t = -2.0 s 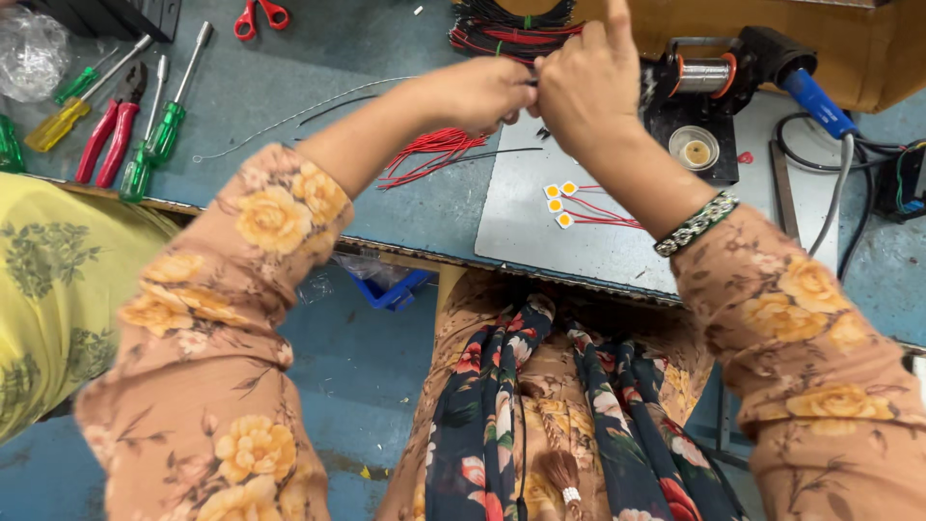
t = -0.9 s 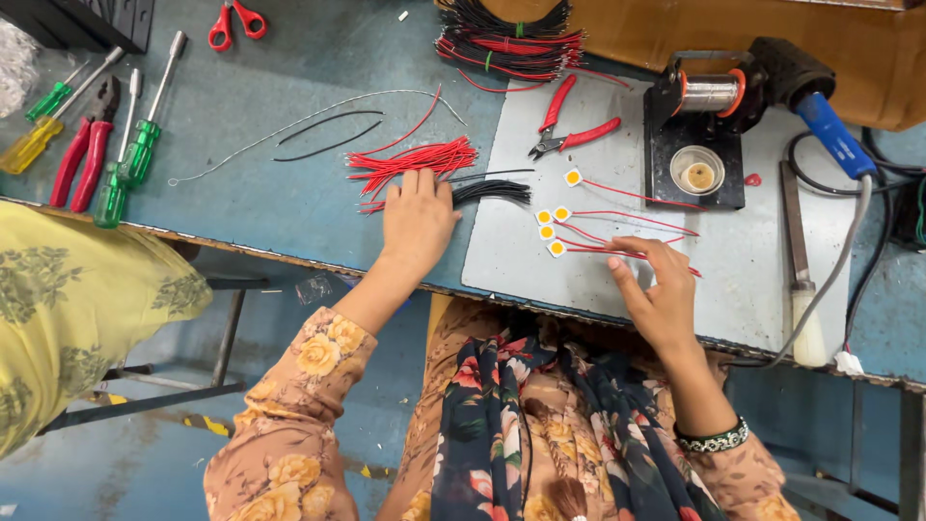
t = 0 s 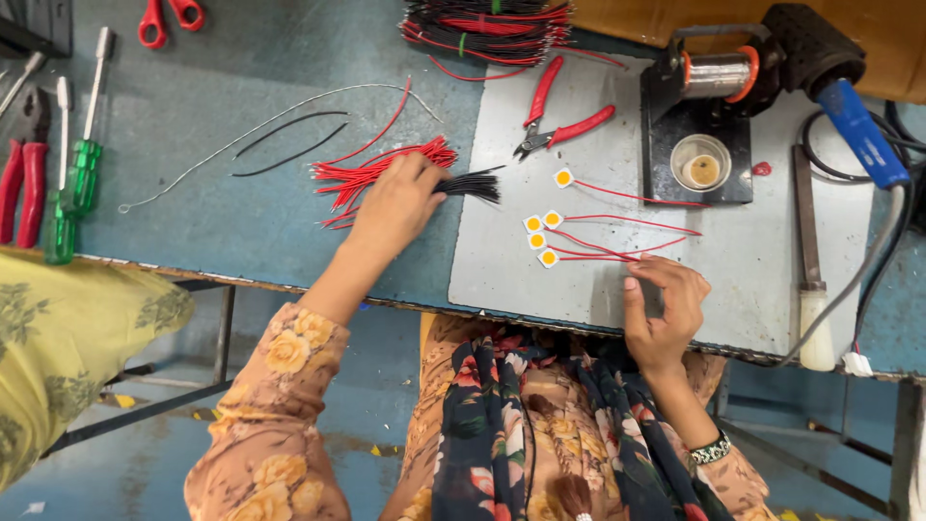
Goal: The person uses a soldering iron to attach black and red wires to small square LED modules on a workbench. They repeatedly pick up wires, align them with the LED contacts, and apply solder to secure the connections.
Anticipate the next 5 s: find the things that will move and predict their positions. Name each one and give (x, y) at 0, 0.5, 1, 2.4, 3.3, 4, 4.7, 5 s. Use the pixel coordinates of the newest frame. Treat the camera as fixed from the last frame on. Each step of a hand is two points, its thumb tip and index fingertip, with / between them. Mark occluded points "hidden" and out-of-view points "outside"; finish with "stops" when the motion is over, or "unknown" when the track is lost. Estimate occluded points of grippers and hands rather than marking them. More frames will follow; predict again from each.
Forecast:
bundle of short black wires: (454, 184) (438, 212) stops
blue-handled soldering iron: (851, 119) (851, 119) (851, 119) (851, 119) (851, 119) (846, 120) (861, 214) (868, 255)
square LED module with red wire: (563, 178) (563, 178) (544, 191) (572, 200) stops
square LED module with red wire: (548, 258) (548, 258) (548, 258) (548, 258) (547, 275) stops
left hand: (446, 201)/(447, 175) (483, 263)/(482, 244) (523, 265)/(532, 242) (513, 252)/(528, 231) (511, 270)/(542, 254) (443, 242)/(442, 223) (467, 184)/(462, 176) (464, 179)/(459, 173)
right hand: (629, 279)/(635, 272) (597, 206)/(598, 192) (580, 202)/(575, 190) (603, 257)/(590, 245) (589, 291)/(573, 275) (832, 120)/(880, 114) outside/(909, 269) outside/(908, 339)

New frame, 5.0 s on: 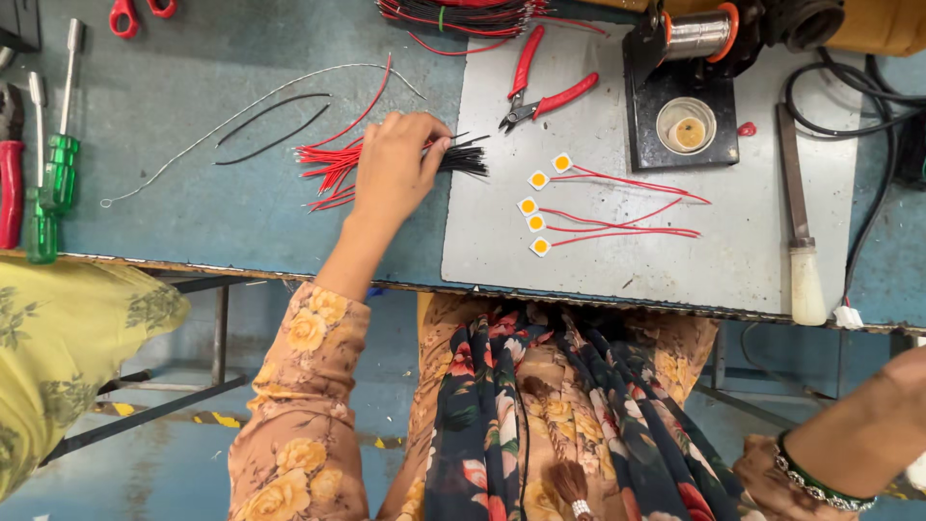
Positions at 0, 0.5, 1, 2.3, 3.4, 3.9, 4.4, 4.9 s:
blue-handled soldering iron: (871, 194) (883, 265) (757, 332) (632, 303) (606, 309) (596, 308) (590, 307) (601, 305)
short black wire: (440, 140) (439, 222) (458, 258) (461, 250) stops
left hand: (449, 146)/(444, 140) (469, 238)/(474, 234) (504, 266)/(504, 256) (510, 260)/(513, 248) stops
right hand: outside/(908, 284) outside/(856, 314) (802, 356)/(805, 325) (626, 321)/(650, 298) (594, 321)/(615, 299) (587, 316)/(604, 298) (583, 318)/(601, 298) (594, 315)/(612, 295)

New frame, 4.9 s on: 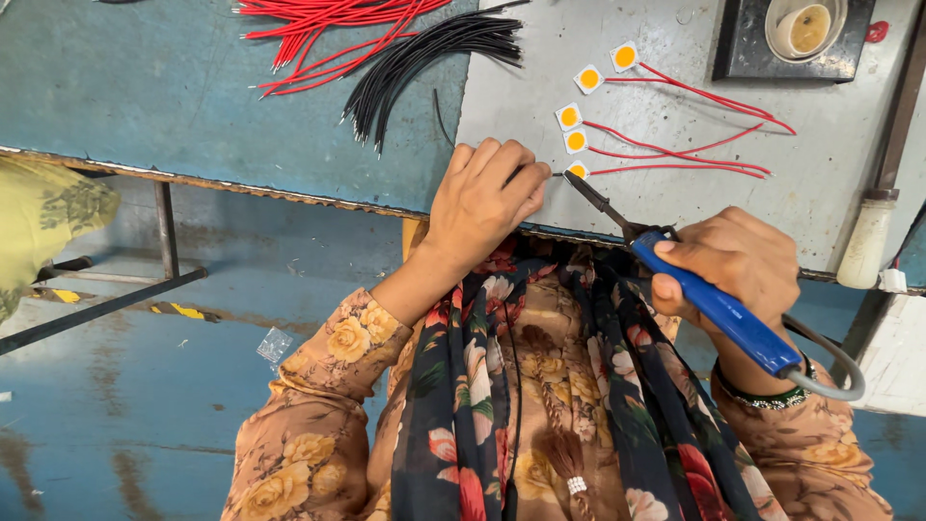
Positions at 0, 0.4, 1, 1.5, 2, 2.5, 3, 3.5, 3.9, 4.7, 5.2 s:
blue-handled soldering iron: (686, 278) (674, 283) (698, 281) (692, 275) (697, 274) (684, 274) (727, 285) (756, 282) (793, 286) (822, 292) (818, 295)
short black wire: (482, 171) (481, 172) (480, 170) (479, 169) (478, 169) (477, 168) (478, 170) (477, 169) (479, 165) (511, 178) (511, 178)
short black wire: hidden hidden hidden hidden hidden hidden hidden hidden hidden (461, 15) outside
left hand: (539, 186)/(543, 172) (541, 183)/(541, 173) (543, 181)/(541, 171) (541, 180)/(539, 172) (539, 178)/(539, 171) (539, 180)/(541, 171) (541, 178)/(540, 171) (541, 180)/(542, 172) (543, 185)/(545, 164) (463, 16)/(455, 8) outside
right hand: (647, 272)/(672, 248) (638, 271)/(664, 253) (665, 269)/(694, 251) (656, 266)/(685, 248) (658, 264)/(690, 249) (646, 267)/(676, 247) (696, 272)/(729, 248) (734, 276)/(766, 246) (778, 279)/(809, 248) (824, 289)/(855, 262) (813, 293)/(839, 261)

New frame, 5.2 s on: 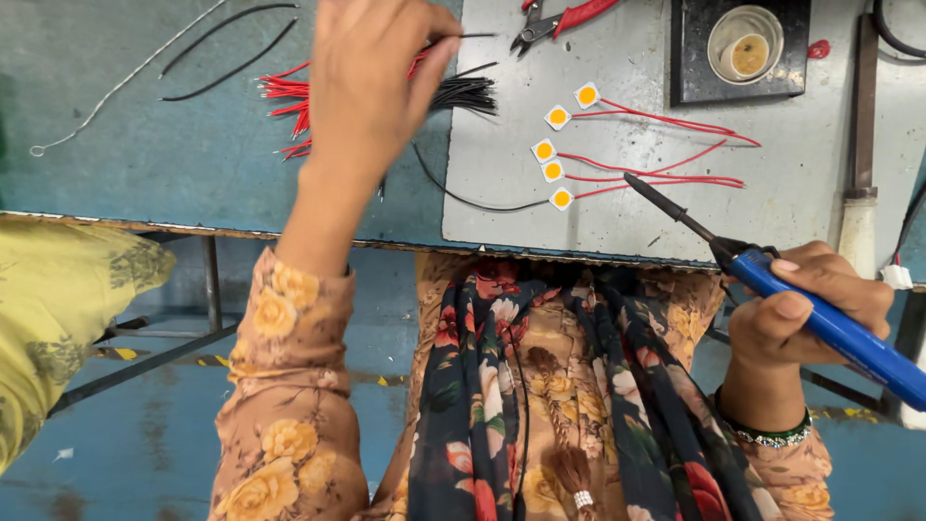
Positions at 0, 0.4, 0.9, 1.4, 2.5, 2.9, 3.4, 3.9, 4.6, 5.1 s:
blue-handled soldering iron: (796, 301) (783, 300) (762, 298) (765, 291) (701, 274) (675, 262) (657, 255) (643, 253) (651, 254) (633, 272)
short black wire: (427, 43) (467, 161) (467, 163) (469, 162) (459, 170) stops
left hand: (448, 67)/(442, 59) (516, 183)/(517, 170) (514, 177)/(516, 166) (506, 177)/(518, 164) (504, 182)/(517, 170) stops
right hand: (788, 299)/(813, 267) (778, 299)/(800, 266) (748, 295)/(773, 263) (751, 291)/(772, 262) (676, 273)/(704, 245) (646, 255)/(678, 234) (624, 249)/(654, 231) (608, 247)/(637, 230) (616, 247)/(646, 230) (589, 250)/(619, 244)

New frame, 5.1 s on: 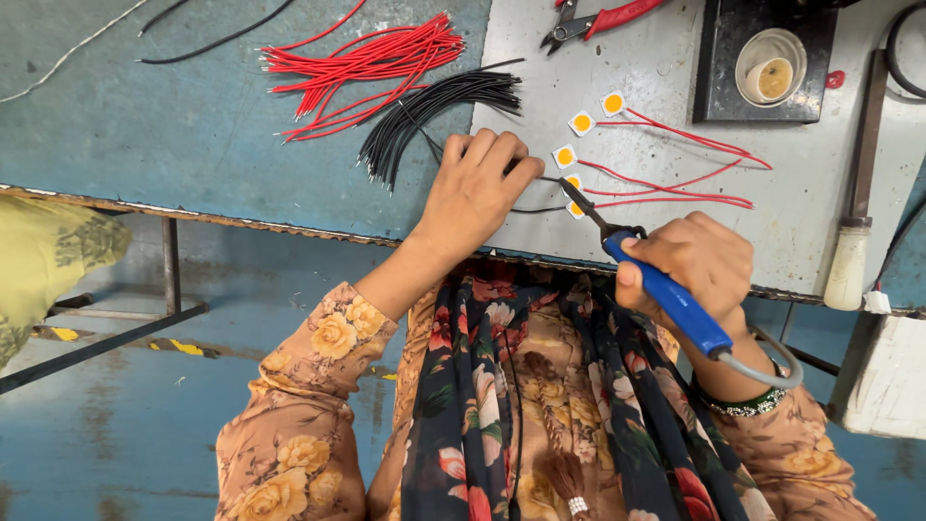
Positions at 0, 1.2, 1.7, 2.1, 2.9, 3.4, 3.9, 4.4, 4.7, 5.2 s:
blue-handled soldering iron: (655, 278) outside (774, 274) (675, 277) (708, 242) outside outside stops
red-handled wire cutters: (586, 19) (586, 19) (586, 19) (586, 19) (586, 19) (586, 19) (586, 19) outside (610, 4) outside
short black wire: (472, 168) (484, 166) (482, 172) (481, 182) (482, 188) (489, 170) (484, 163) (478, 162) (474, 158) (472, 153)
left hand: (518, 180)/(537, 166) (529, 178)/(533, 166) (528, 184)/(532, 172) (529, 190)/(532, 177) (532, 187)/(528, 177) (532, 170)/(529, 160) (527, 164)/(524, 153) (519, 156)/(524, 137) (515, 149)/(518, 132) (512, 149)/(516, 130)
right hand: (611, 254)/(639, 249) outside (794, 270)/(807, 240) (650, 261)/(675, 250) (682, 227)/(695, 213) outside outside outside outside outside

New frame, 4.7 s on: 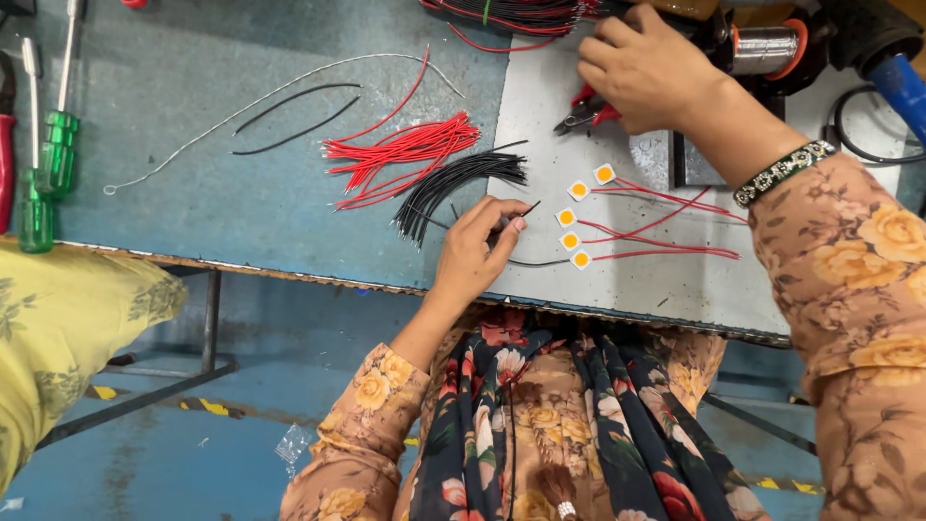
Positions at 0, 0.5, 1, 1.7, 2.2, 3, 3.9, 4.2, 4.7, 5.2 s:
red-handled wire cutters: (592, 107) (616, 21) (627, 403) (648, 355) (639, 367) (635, 369) (634, 369) (694, 363) (592, 111) (583, 80)
short black wire: (485, 229) (484, 224) (478, 225) (584, 336) (592, 348) (592, 354) (592, 357) (546, 322) (439, 267) (503, 205)
left hand: (519, 221)/(521, 207) (516, 221)/(520, 206) (513, 219)/(517, 203) (612, 342)/(617, 326) (621, 357)/(621, 341) (627, 362)/(624, 345) (628, 361)/(623, 346) (576, 318)/(586, 307) (472, 279)/(480, 264) (541, 212)/(534, 205)
right hand: (621, 102)/(597, 69) (629, 55)/(600, 18) (628, 425)/(597, 375) (618, 356)/(620, 334) (612, 363)/(619, 352) (609, 366)/(616, 358) (608, 368)/(615, 367) (679, 370)/(648, 343) (561, 126)/(602, 68) (864, 152)/(900, 151)

